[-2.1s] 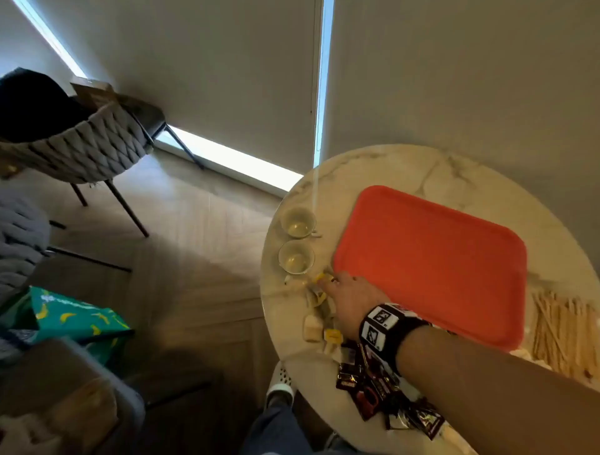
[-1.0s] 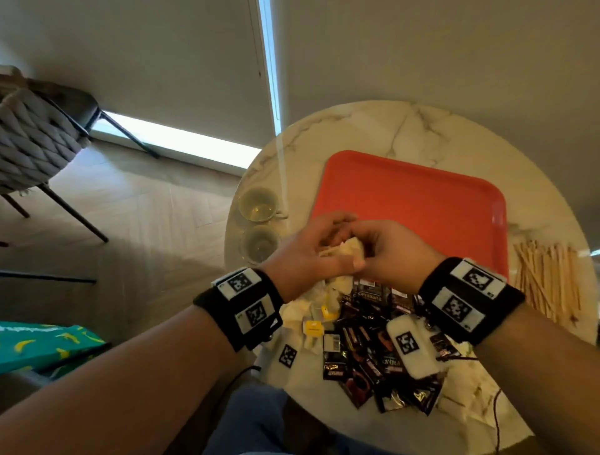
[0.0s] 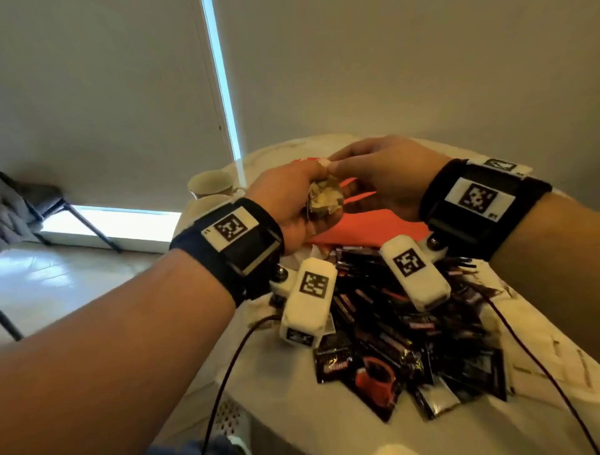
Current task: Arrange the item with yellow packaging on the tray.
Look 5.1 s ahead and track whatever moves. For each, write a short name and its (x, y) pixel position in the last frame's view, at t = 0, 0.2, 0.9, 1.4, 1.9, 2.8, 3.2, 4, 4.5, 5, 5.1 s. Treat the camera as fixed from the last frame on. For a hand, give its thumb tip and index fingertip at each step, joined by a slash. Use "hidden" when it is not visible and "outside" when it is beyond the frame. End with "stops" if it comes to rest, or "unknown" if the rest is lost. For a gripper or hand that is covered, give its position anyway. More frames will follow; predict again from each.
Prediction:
bunch of tea bags: (324, 198) (322, 182) (306, 186) (311, 162) (283, 149) (268, 127) (265, 126) (286, 147) (265, 133) (222, 113) (245, 110)
white tea bag: hidden (321, 154) (345, 130) (347, 143) (316, 124) (309, 157) (306, 163) (302, 159) stops
white tea bag: hidden hidden hidden hidden hidden hidden hidden (289, 122) (309, 105) (347, 75) (337, 86)
left hand: (323, 175)/(330, 175) (324, 161)/(328, 164) (308, 166)/(306, 169) (333, 132)/(330, 142) (290, 119)/(294, 125) (269, 102)/(267, 108) (265, 105)/(265, 108) (267, 110)/(283, 128) (269, 114)/(267, 108) (229, 93)/(232, 90) (259, 83)/(258, 89)
right hand: (330, 168)/(327, 170) (322, 160)/(319, 160) (360, 116)/(349, 118) (346, 131)/(326, 109) (327, 110)/(322, 101) (315, 155)/(318, 150) (313, 154)/(312, 155) (297, 120)/(300, 117) (315, 102)/(316, 90) (357, 73)/(344, 40) (346, 83)/(332, 52)

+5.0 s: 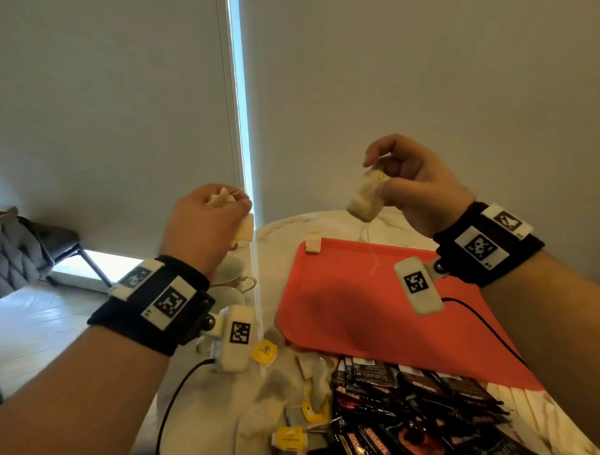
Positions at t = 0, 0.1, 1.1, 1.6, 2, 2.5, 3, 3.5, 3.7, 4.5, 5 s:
bunch of tea bags: (236, 218) (260, 218) (273, 220) (270, 218) (270, 217) (273, 224) (275, 226) (290, 241) (292, 256) (290, 262) (277, 229)
white tea bag: (367, 198) (356, 208) (294, 217) (313, 243) (308, 252) stops
white tea bag: hidden hidden hidden hidden hidden hidden hidden hidden (302, 245) (320, 225) (302, 210)
left hand: (247, 199)/(249, 198) (277, 194)/(275, 199) (286, 198)/(284, 202) (278, 194)/(277, 200) (279, 194)/(277, 196) (282, 203)/(280, 205) (283, 204)/(281, 207) (277, 211)/(294, 223) (286, 226)/(299, 234) (307, 234)/(310, 235) (302, 215)/(297, 212)
right hand: (376, 193)/(365, 165) (365, 202)/(352, 174) (323, 221)/(321, 210) (321, 249)/(326, 238) (311, 249)/(313, 244) (318, 249)/(318, 246) (328, 246)/(324, 245) (293, 214)/(300, 224) (301, 243)/(308, 237) (323, 222)/(318, 203) (309, 223)/(312, 198)

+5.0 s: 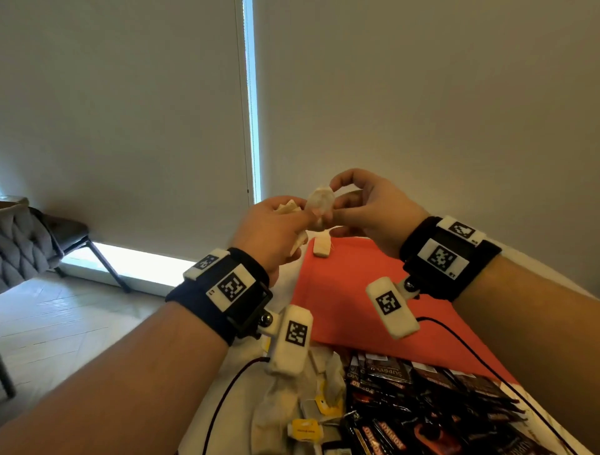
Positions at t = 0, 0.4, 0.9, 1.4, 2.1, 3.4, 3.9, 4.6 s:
bunch of tea bags: (292, 223) (283, 229) (282, 229) (290, 235) (297, 256) (274, 231) (271, 229) (284, 241)
white tea bag: (320, 204) (329, 246) (319, 257) stops
white tea bag: hidden hidden hidden hidden (320, 224) (324, 231) (317, 269) (318, 268)
left hand: (319, 209)/(313, 206) (297, 211)/(296, 208) (296, 209)/(294, 206) (288, 209)/(300, 216) (296, 242)/(299, 234) (285, 209)/(285, 210) (282, 208)/(283, 207) (281, 220)/(295, 221)
right hand: (325, 218)/(328, 192) (338, 257)/(345, 243) (327, 261)/(331, 251) (334, 233)/(336, 231) (325, 222)/(324, 224) (333, 242)/(334, 235) (325, 272)/(327, 270) (332, 245)/(330, 241)

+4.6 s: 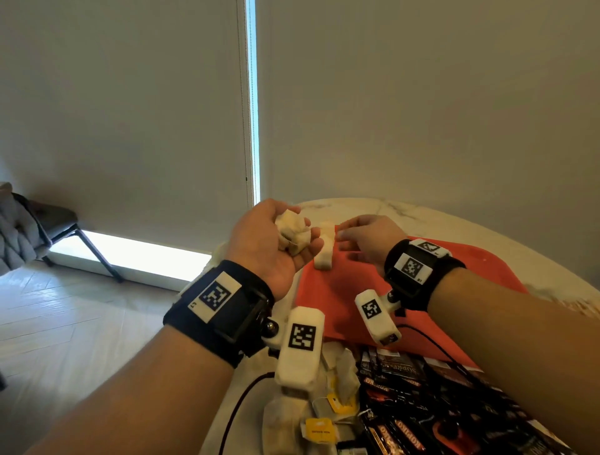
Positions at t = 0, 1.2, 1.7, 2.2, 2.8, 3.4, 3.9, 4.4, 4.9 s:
bunch of tea bags: (292, 232) (301, 218) (280, 208) (276, 203) (274, 211) (284, 229) (314, 254) (313, 262) (311, 241)
white tea bag: hidden (337, 198) (351, 193) (333, 222) (321, 270) stops
tea bag with yellow tag: hidden hidden hidden hidden hidden hidden hidden (336, 232) (338, 214)
left hand: (290, 210)/(305, 210) (335, 211)/(328, 206) (320, 203)/(310, 202) (302, 203)/(301, 203) (289, 198)/(288, 196) (274, 203)/(300, 215) (313, 247)/(325, 231) (327, 236)/(330, 235) (333, 204)/(332, 217)
right hand: (339, 237)/(338, 233) (348, 206)/(345, 195) (346, 183)/(347, 180) (335, 228)/(343, 208) (323, 267)/(335, 259) (336, 225)/(338, 225) (335, 251)/(339, 247) (348, 228)/(348, 230) (350, 213)/(345, 218)

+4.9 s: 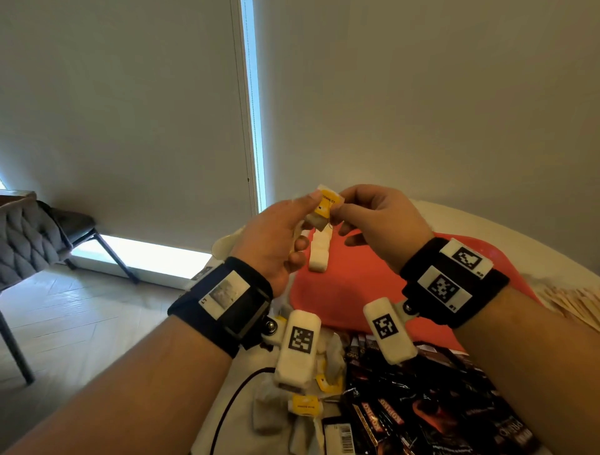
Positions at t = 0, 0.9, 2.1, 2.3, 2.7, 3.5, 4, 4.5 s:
bunch of tea bags: (298, 232) hidden (276, 240) (283, 241) (298, 242) (284, 232) (275, 226) (260, 232)
tea bag with yellow tag: (323, 206) (311, 206) (316, 266) stops
white tea bag: hidden hidden hidden hidden (317, 219) (318, 217) (313, 237) (312, 282)
left hand: (317, 196)/(318, 209) (295, 203)/(292, 209) (270, 223)/(275, 221) (291, 224)/(280, 233) (295, 231)/(304, 220) (320, 217)/(320, 219) (288, 203)/(286, 213) (274, 210)/(273, 213)
right hand: (334, 205)/(330, 210) (319, 210)/(320, 197) (318, 234)/(324, 236) (289, 246)/(302, 235) (330, 214)/(326, 222) (320, 204)/(326, 211) (329, 244)/(333, 229) (325, 285)/(325, 276)

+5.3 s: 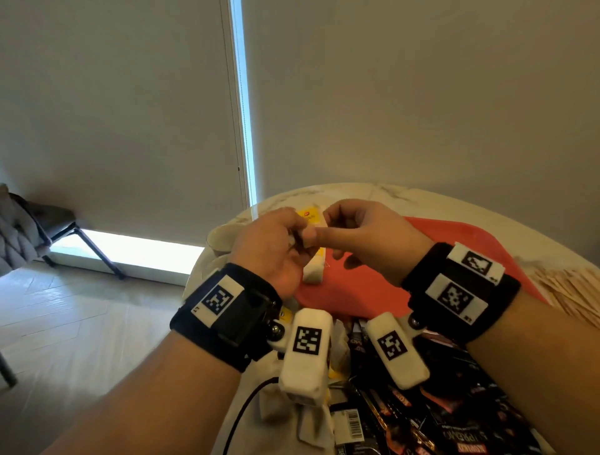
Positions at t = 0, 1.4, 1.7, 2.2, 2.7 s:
tea bag with yellow tag: (310, 221) (312, 280) stops
tea bag with yellow tag: hidden (261, 228) (258, 231) (260, 234) (306, 221)
left hand: (310, 229)/(307, 218) (268, 212)/(269, 198) (267, 205)/(268, 202) (255, 231)/(264, 208) (309, 230)/(294, 186)
right hand: (305, 234)/(317, 230) (313, 285)/(317, 279) (317, 271)/(326, 274) (327, 271)/(328, 277) (321, 207)/(320, 214)

